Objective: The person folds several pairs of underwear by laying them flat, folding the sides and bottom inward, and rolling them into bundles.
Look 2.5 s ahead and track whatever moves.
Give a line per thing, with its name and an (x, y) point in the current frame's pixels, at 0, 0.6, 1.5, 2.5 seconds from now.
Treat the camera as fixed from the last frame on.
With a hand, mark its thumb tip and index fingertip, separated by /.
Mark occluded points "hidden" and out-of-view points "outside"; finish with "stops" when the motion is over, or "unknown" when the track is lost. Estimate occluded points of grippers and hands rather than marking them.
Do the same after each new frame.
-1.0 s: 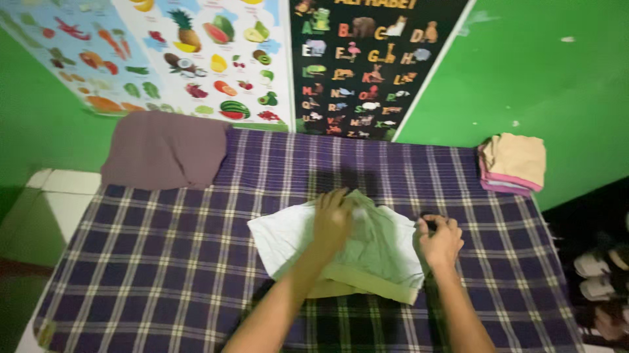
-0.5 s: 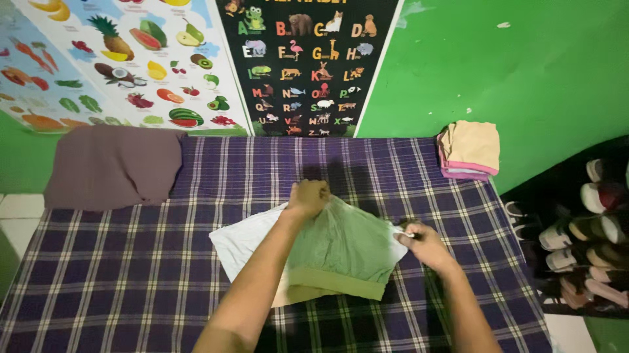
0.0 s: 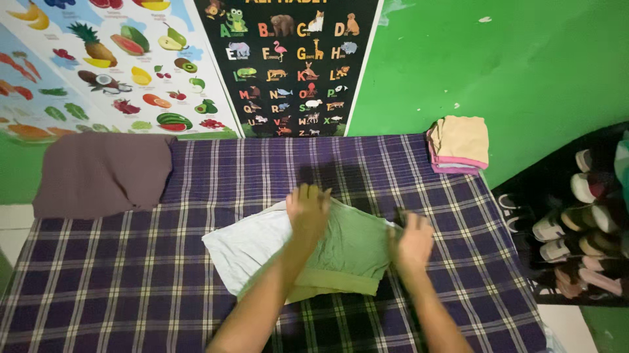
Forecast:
light blue boxer briefs with beige waistband: (307, 251) (301, 247) (282, 243) (273, 251)
left hand: (328, 192)/(318, 195) (322, 228)/(312, 203) (299, 213)/(295, 215) (284, 223)/(278, 194)
right hand: (388, 233)/(405, 217) (373, 236)/(415, 224) (318, 250)/(318, 235) (290, 272)/(293, 264)

